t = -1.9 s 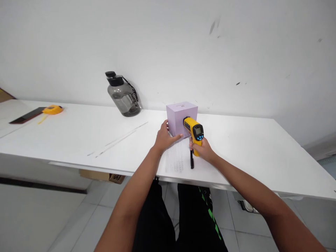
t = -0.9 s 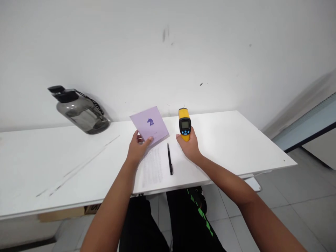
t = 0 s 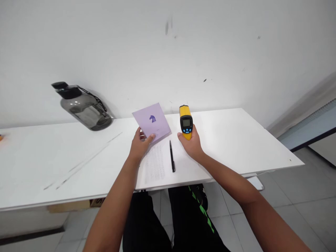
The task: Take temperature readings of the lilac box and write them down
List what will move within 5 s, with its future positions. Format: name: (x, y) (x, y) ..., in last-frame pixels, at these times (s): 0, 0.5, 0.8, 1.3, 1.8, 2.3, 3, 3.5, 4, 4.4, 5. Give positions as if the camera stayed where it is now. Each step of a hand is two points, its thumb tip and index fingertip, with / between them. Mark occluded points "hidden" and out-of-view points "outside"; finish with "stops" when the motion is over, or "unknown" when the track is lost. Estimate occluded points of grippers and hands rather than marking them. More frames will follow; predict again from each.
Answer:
yellow infrared thermometer: (186, 122) (186, 122) (185, 122) (185, 122) (184, 122) (184, 123) (184, 123) (183, 124) (182, 124) (182, 124) (181, 128)

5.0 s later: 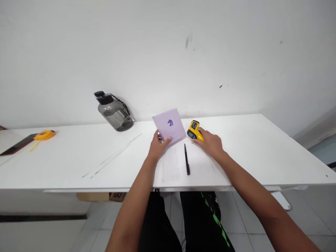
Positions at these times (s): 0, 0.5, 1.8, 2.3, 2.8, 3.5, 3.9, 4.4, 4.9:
black pen: (187, 160) (187, 160) (178, 163) (179, 153) (193, 154) (192, 149) (193, 153) stops
white paper sheet: (172, 165) (172, 165) (172, 165) (175, 151) (176, 155) stops
left hand: (171, 137)/(160, 129) (171, 137)/(162, 130) (171, 138)/(157, 129) (169, 137)/(153, 129) (175, 145)/(162, 133) stops
right hand: (193, 139)/(198, 129) (195, 140)/(200, 132) (180, 168)/(178, 159) (181, 158)/(180, 149) (177, 154)/(173, 159) (185, 159)/(182, 157) (180, 157)/(186, 161) (179, 158)/(189, 163) (179, 158)/(190, 164)

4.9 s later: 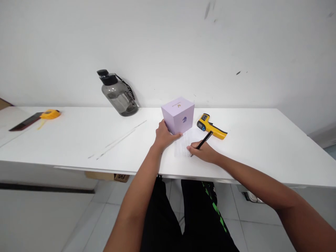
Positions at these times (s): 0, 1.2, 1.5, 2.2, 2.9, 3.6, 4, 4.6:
lilac box: (178, 115) (178, 115) (178, 115) (178, 115) (177, 115) (172, 115) (172, 114) (169, 112)
black pen: (202, 143) (200, 143) (200, 143) (201, 140) (205, 154) (201, 153) (196, 148) (190, 151)
white paper sheet: (183, 146) (183, 146) (183, 146) (183, 146) (183, 145) (174, 157) stops
left hand: (182, 134)/(168, 121) (181, 135)/(169, 122) (181, 135)/(168, 122) (181, 134)/(168, 122) (179, 132)/(166, 120) (177, 130)/(161, 118) (177, 129)/(161, 120) (175, 126)/(158, 118)
right hand: (185, 148)/(196, 154) (186, 147)/(198, 152) (186, 147)/(198, 152) (186, 146)/(198, 152) (190, 143)/(186, 139) (194, 137)/(188, 134) (199, 139)/(195, 136) (207, 130)/(207, 123)

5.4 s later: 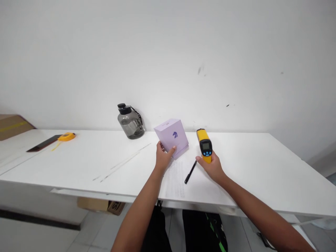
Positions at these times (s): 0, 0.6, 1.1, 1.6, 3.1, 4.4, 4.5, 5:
lilac box: (172, 137) (176, 138) (179, 138) (180, 138) (183, 139) (170, 136) stops
yellow infrared thermometer: (205, 145) (193, 154) (194, 154) (193, 155) (196, 155) (207, 144) stops
left hand: (175, 146)/(164, 140) (178, 150)/(166, 139) (181, 152)/(169, 140) (181, 152)/(170, 140) (183, 155)/(170, 140) (175, 147)/(161, 140) stops
right hand: (196, 155)/(200, 154) (186, 169)/(191, 165) (186, 171)/(191, 165) (186, 171)/(192, 165) (187, 167)/(192, 164) (197, 150)/(202, 151) stops

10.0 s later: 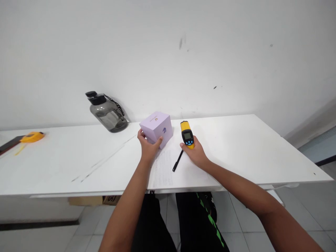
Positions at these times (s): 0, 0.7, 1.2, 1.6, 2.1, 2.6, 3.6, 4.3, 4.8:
yellow infrared thermometer: (187, 134) (197, 134) (203, 135) stops
black pen: (178, 160) (178, 160) (178, 160) (170, 165) (165, 150) (181, 149) (180, 146) stops
right hand: (180, 143)/(185, 140) (195, 141)/(197, 130) (190, 142)/(186, 138) (179, 152)/(174, 150) (175, 145)/(177, 139) (171, 144)/(174, 143) (174, 150)/(174, 151) stops

